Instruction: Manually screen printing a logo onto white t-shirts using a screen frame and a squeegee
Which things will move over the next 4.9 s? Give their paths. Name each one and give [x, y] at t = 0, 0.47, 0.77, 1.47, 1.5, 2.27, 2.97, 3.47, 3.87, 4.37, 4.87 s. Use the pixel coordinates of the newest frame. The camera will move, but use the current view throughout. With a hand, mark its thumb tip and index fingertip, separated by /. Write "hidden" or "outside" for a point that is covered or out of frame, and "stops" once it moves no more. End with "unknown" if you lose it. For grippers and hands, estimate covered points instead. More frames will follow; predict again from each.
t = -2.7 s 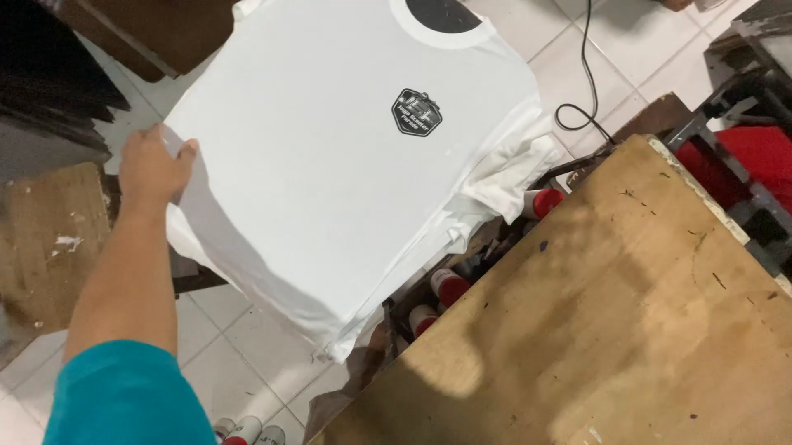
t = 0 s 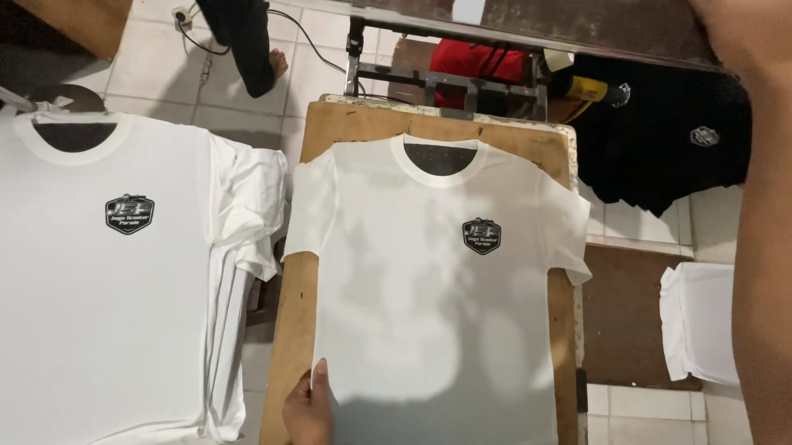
white t-shirt on a board: [433, 309] [442, 287] [442, 287] [415, 279] [415, 279] [411, 288] [412, 297] [410, 300] [407, 301] [423, 287] [421, 291]
wooden screen printing frame: hidden hidden [395, 133] [382, 184] [382, 184] [378, 193] [382, 196] stops
small squeegee: hidden hidden [589, 183] [503, 283] stops
left hand: [320, 365]/[324, 400] [320, 325]/[297, 335] [299, 216]/[295, 207] [316, 267]/[316, 292] [316, 267]/[317, 294] [307, 275]/[305, 296] [307, 278]/[301, 303] [305, 279]/[297, 304] [314, 274]/[312, 297] [350, 309]/[318, 311] [358, 318]/[325, 326]

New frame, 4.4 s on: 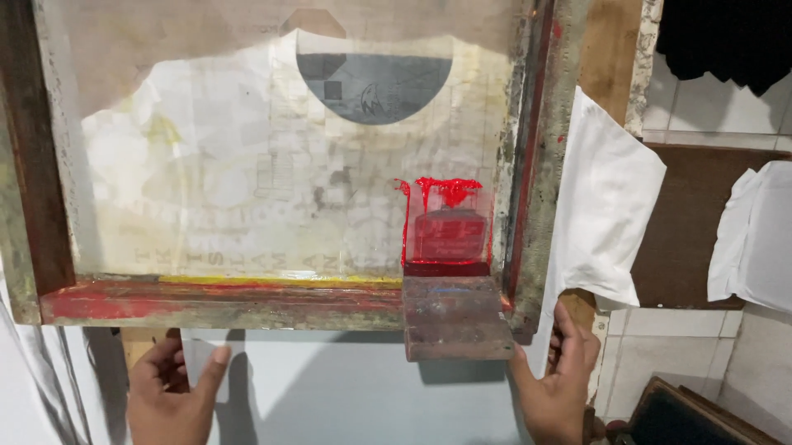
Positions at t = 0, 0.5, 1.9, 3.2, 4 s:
left hand: [221, 347]/[183, 345] [244, 348]/[200, 360] [243, 352]/[203, 365] [243, 354]/[203, 370] [227, 370]/[195, 356]

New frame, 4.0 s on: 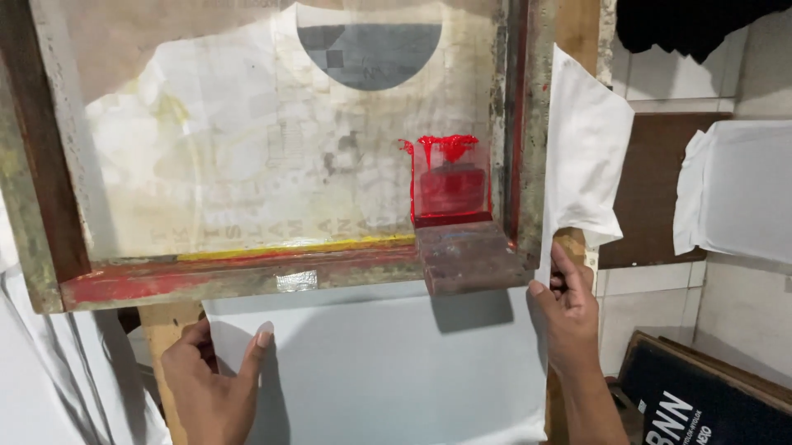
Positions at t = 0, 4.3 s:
white t-shirt on a board: [371, 235] [388, 207]
right hand: [537, 283]/[558, 244] [561, 65]/[573, 15]

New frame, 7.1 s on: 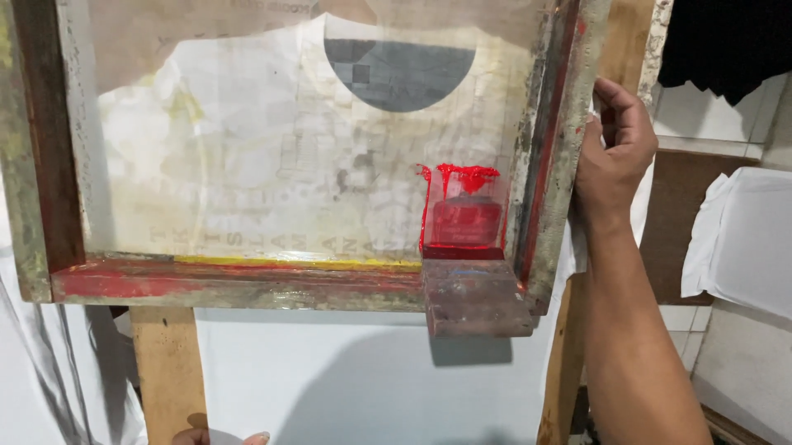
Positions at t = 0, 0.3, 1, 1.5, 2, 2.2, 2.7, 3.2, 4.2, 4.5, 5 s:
wooden screen printing frame: [307, 121] [307, 121] [307, 121] [307, 121] [298, 115] [297, 118] [294, 122] stops
small squeegee: [475, 294] [475, 294] [475, 294] [475, 294] [466, 295] [465, 291] [477, 276] [474, 269] [470, 252] [474, 256] [477, 176]
right hand: [594, 118]/[602, 82] [595, 120]/[606, 81] [598, 113]/[611, 74] [605, 115]/[633, 73] [481, 343]/[472, 289] [491, 329]/[474, 288] [503, 300]/[489, 272] [513, 299]/[482, 257] [502, 275]/[480, 240] [505, 276]/[484, 251] [498, 196]/[489, 173]

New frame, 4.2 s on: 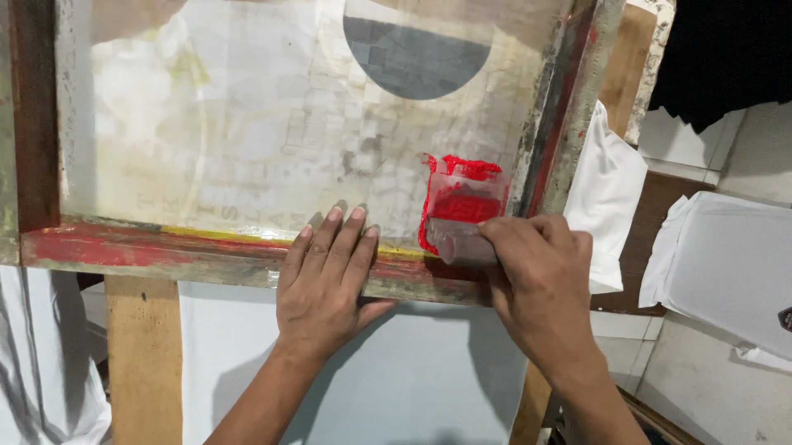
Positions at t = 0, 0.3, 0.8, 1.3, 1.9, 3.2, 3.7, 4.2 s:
white t-shirt on a board: [376, 239] [376, 239] [376, 239] [376, 239] [376, 239] [376, 239] [379, 243] [384, 259]
small squeegee: [470, 244] [474, 247] [484, 169] [485, 166] [472, 213] [483, 296] stops
left hand: [411, 302]/[372, 229] [412, 303]/[373, 230] [385, 295]/[366, 263] [383, 289]/[366, 266] [382, 297]/[364, 265] [366, 296]/[352, 264] [367, 299]/[351, 264] [362, 303]/[345, 268]
right hand: [500, 267]/[483, 231] [503, 268]/[485, 243] [503, 190]/[497, 166] [502, 185]/[501, 167] [501, 234]/[486, 213] [594, 367]/[551, 336] [520, 360]/[527, 335] [514, 339]/[507, 352]

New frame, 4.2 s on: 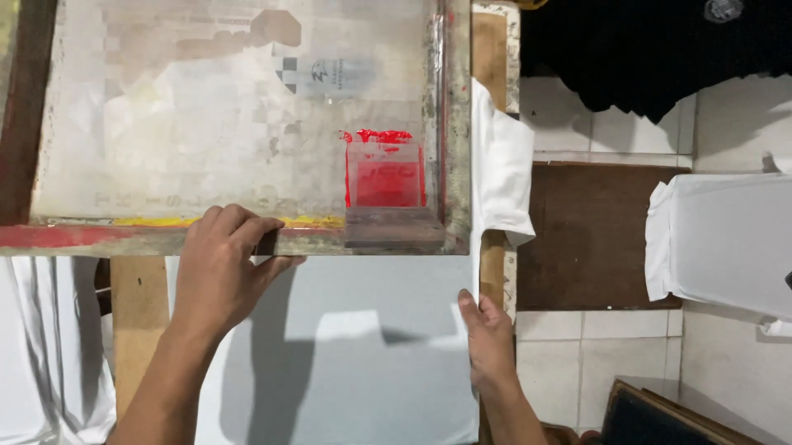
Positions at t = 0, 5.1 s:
white t-shirt on a board: [324, 229] outside
wooden screen printing frame: [241, 99] outside
left hand: [298, 260]/[278, 227] outside
right hand: [462, 293]/[459, 308] outside

